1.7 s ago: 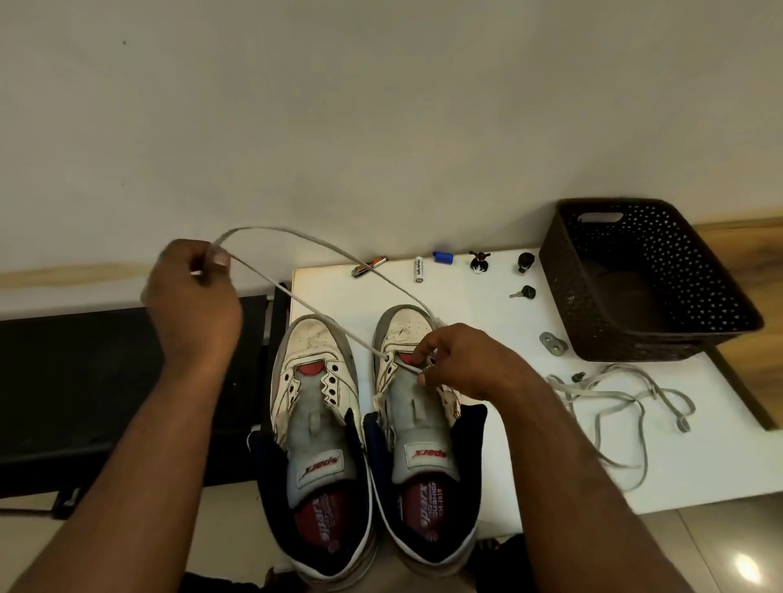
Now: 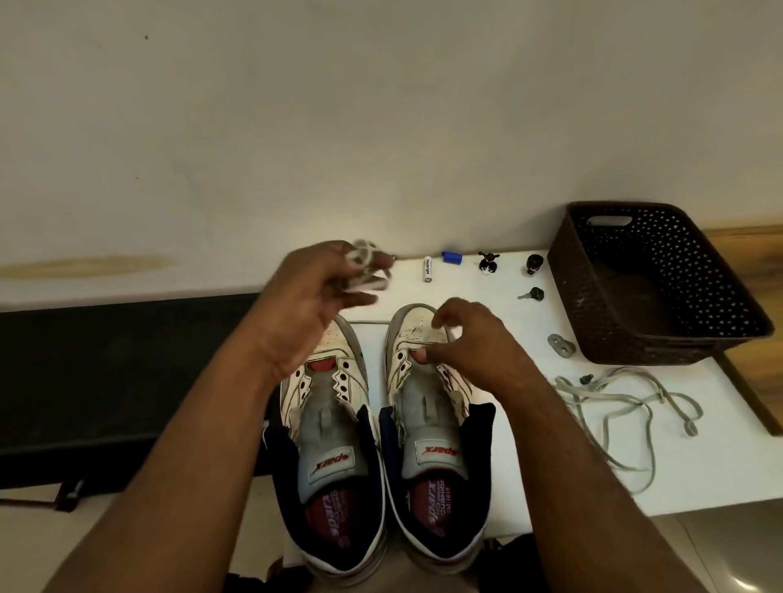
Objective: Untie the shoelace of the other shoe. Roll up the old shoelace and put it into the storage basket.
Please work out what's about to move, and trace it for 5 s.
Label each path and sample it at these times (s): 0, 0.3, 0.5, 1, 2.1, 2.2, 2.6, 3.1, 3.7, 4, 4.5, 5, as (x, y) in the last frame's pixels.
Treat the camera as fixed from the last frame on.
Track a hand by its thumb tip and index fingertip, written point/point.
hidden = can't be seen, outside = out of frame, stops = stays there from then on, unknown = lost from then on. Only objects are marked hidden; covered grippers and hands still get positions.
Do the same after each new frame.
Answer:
white shoelace: (365, 267) (433, 307) (450, 295) (461, 448) (366, 297) (342, 303) (376, 286) (418, 288) (392, 459) (384, 458) (407, 298) (385, 324)
left hand: (355, 269)/(384, 268) (411, 287)/(424, 313) (337, 289)/(338, 313) (407, 451)/(397, 432) (295, 288)/(303, 288) (251, 280)/(246, 265) (341, 273)/(339, 274) (394, 314)/(415, 283) (399, 308)/(394, 317) (391, 317)/(382, 313) (387, 316)/(404, 326) (386, 314)/(381, 316)
right hand: (416, 359)/(427, 326) (449, 309)/(435, 315) (546, 299)/(542, 309) (529, 444)/(521, 349) (443, 310)/(436, 328) (435, 310)/(429, 327) (426, 308)/(422, 330) (407, 313)/(392, 290) (409, 315)/(395, 293) (383, 340)/(371, 329) (415, 289)/(397, 266) (392, 332)/(380, 315)

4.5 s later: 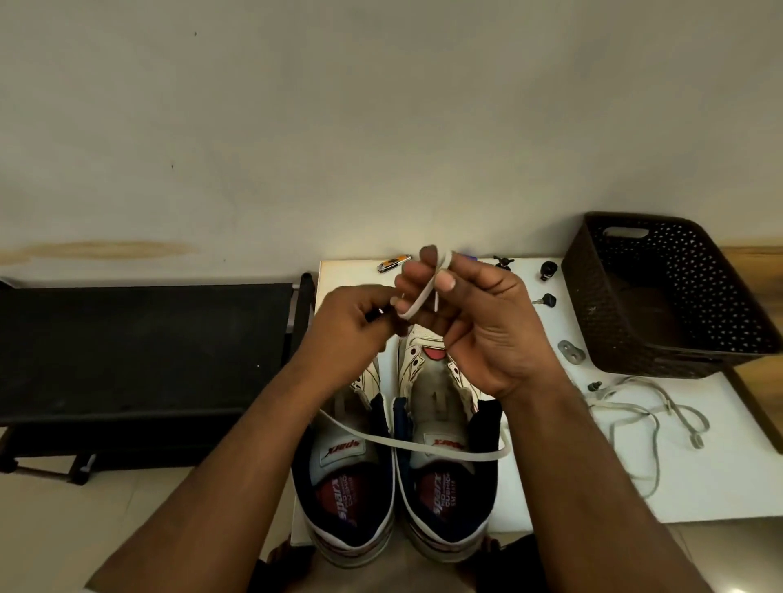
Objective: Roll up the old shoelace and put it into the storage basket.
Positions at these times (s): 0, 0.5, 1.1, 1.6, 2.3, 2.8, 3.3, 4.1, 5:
white shoelace: (425, 291) (401, 316) (451, 266) (376, 338) (390, 307) (411, 291) (397, 301) (412, 310) (419, 296)
left hand: (403, 309)/(420, 318) (403, 307)/(398, 308) (410, 296)/(412, 328) (395, 292)/(385, 286) (400, 313)/(398, 309) (389, 294)/(403, 303) (375, 280)/(376, 292) (407, 307)/(405, 310) (408, 310)/(413, 309)
right hand: (434, 282)/(418, 260) (406, 325)/(395, 308) (465, 258)/(454, 237) (388, 357)/(368, 347) (402, 318)/(381, 297) (418, 295)/(388, 266) (414, 316)/(397, 294) (417, 320)/(396, 306) (428, 308)/(407, 306)

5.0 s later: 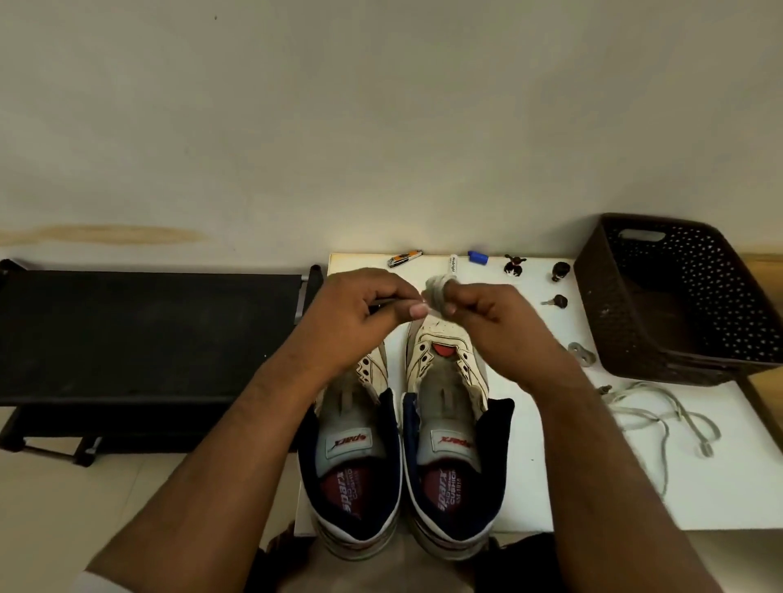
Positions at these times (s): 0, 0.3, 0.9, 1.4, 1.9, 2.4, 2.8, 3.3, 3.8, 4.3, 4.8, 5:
white shoelace: (436, 293) (414, 331) (449, 291) (441, 288) (442, 287) (684, 286) (689, 324) (680, 348) (708, 352) stops
white shoelace: (658, 418) (658, 418) (658, 418) (658, 418) (658, 418) (658, 418) (658, 418) (658, 418) (658, 418) (646, 440) (467, 404) (401, 400)
left hand: (425, 306)/(430, 306) (403, 284)/(410, 285) (427, 278)/(448, 279) (432, 286)/(456, 276) (427, 277)/(447, 284) (602, 326)/(574, 291) (591, 391)/(556, 339) (591, 380)/(562, 338) (588, 381)/(554, 338) (581, 405)/(572, 400) (380, 273)/(389, 270) (289, 262)/(290, 253)
right hand: (444, 305)/(422, 303) (421, 327)/(396, 321) (457, 284)/(427, 281) (454, 288)/(430, 294) (457, 268)/(436, 263) (708, 274)/(685, 265) (700, 317)/(684, 304) (704, 357)/(709, 363) (720, 338)/(707, 337) (710, 327)/(686, 330) (479, 300)/(495, 336) (402, 336)/(406, 366)

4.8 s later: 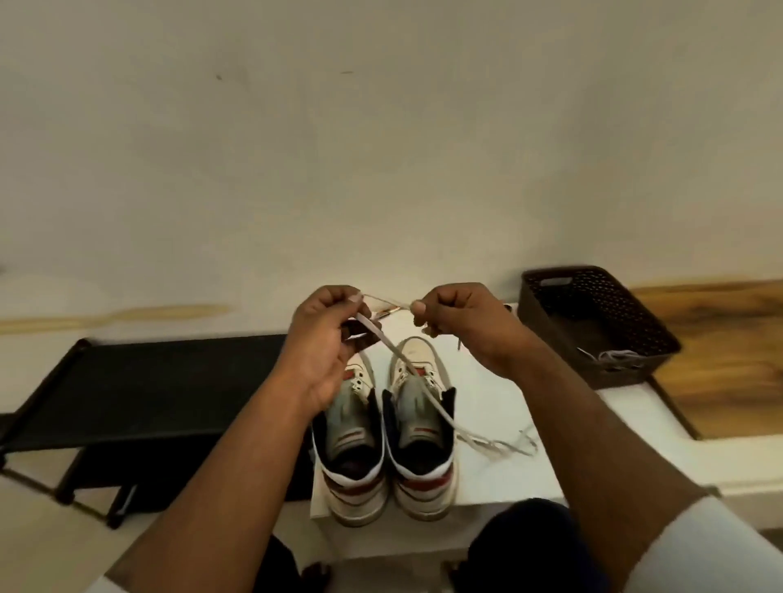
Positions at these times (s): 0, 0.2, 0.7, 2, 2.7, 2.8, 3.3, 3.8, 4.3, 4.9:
white shoelace: (410, 364) (378, 376) (395, 383) (390, 329) (380, 382) (376, 377) (419, 301) (371, 330) (405, 308) (385, 336)
left hand: (362, 301)/(364, 297) (312, 305)/(313, 298) (380, 314)/(397, 321) (381, 314)/(384, 325) (371, 331)/(363, 327) (365, 322)/(361, 319) (401, 331)/(408, 337) (345, 294)/(350, 302) (390, 337)/(390, 334) (379, 304)/(373, 308)
right hand: (413, 310)/(420, 326) (378, 339)/(380, 355) (384, 327)/(371, 322) (388, 311)/(372, 312) (374, 339)/(366, 335) (373, 340)/(363, 340) (429, 282)/(423, 272) (381, 340)/(373, 340) (408, 298)/(402, 285) (383, 327)/(366, 328)

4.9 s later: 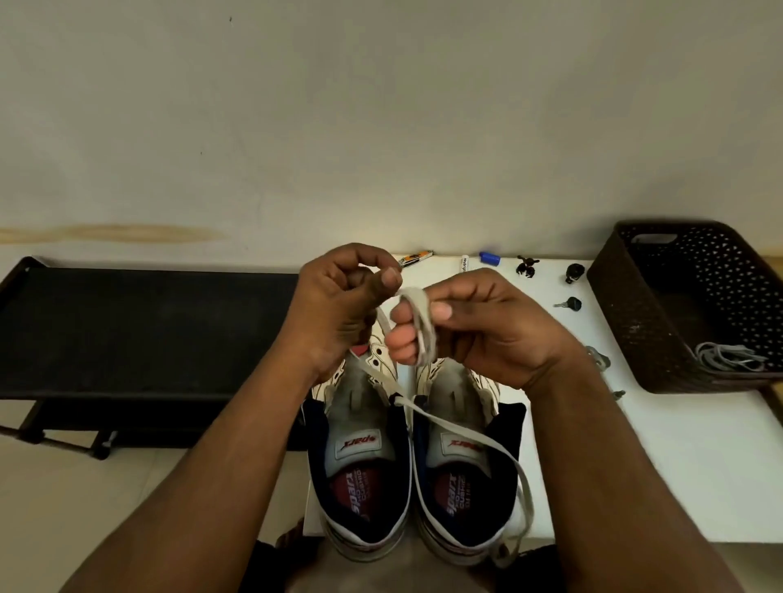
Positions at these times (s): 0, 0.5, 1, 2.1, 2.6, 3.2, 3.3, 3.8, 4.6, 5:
white shoelace: (420, 324) (447, 261) (426, 336) (468, 293) (452, 262) (428, 293) (447, 258) (406, 305) (416, 312) (410, 311)
left hand: (412, 267)/(400, 270) (410, 285)/(418, 307) (347, 244)/(347, 250) (361, 264)/(365, 287) (396, 288)/(390, 292) (403, 280)/(408, 291) (409, 292)/(420, 294) (412, 315)/(381, 281) (407, 290)/(417, 301) (409, 288)/(398, 298)
right hand: (420, 314)/(390, 312) (452, 270)/(439, 249) (427, 332)/(401, 342) (469, 280)/(434, 279) (448, 257)/(433, 248) (434, 280)/(401, 273) (461, 247)/(433, 229) (408, 297)/(384, 293) (406, 323)/(392, 307) (420, 306)/(415, 287)

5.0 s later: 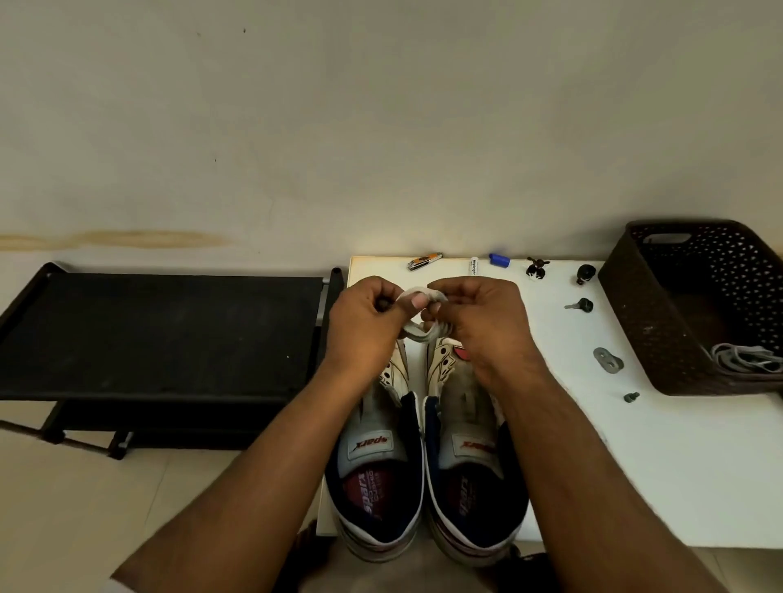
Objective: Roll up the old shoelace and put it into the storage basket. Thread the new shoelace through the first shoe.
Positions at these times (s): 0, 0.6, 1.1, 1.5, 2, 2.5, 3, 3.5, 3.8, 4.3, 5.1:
white shoelace: (421, 313) (706, 306) (714, 330) (720, 347) (725, 365) stops
black shoelace: hidden hidden hidden hidden hidden (705, 272) (678, 277) (742, 177) (502, 234) (491, 308) (401, 299)
white and navy sneaker: (473, 440) (473, 440) (473, 440) (473, 440) (473, 440) (473, 440) (473, 440) (473, 440) (470, 443) (527, 442) (564, 423)
left hand: (419, 290)/(408, 300) (595, 381)/(561, 333) (592, 427)/(563, 368) (576, 390)/(569, 363) (581, 385)/(578, 361) (584, 372)/(583, 343) (582, 362)/(583, 338) (589, 351)/(558, 316) (500, 414)/(490, 375) (543, 386)/(551, 388) (341, 294)/(354, 286)
right hand: (430, 308)/(425, 289) (734, 297)/(705, 266) (702, 355)/(680, 358) (693, 352)/(671, 360) (694, 355)/(670, 345) (726, 284)/(703, 256) (708, 271)/(695, 268) outside/(773, 141) (557, 184)/(528, 177) (527, 278)/(509, 270) (425, 316)/(432, 318)

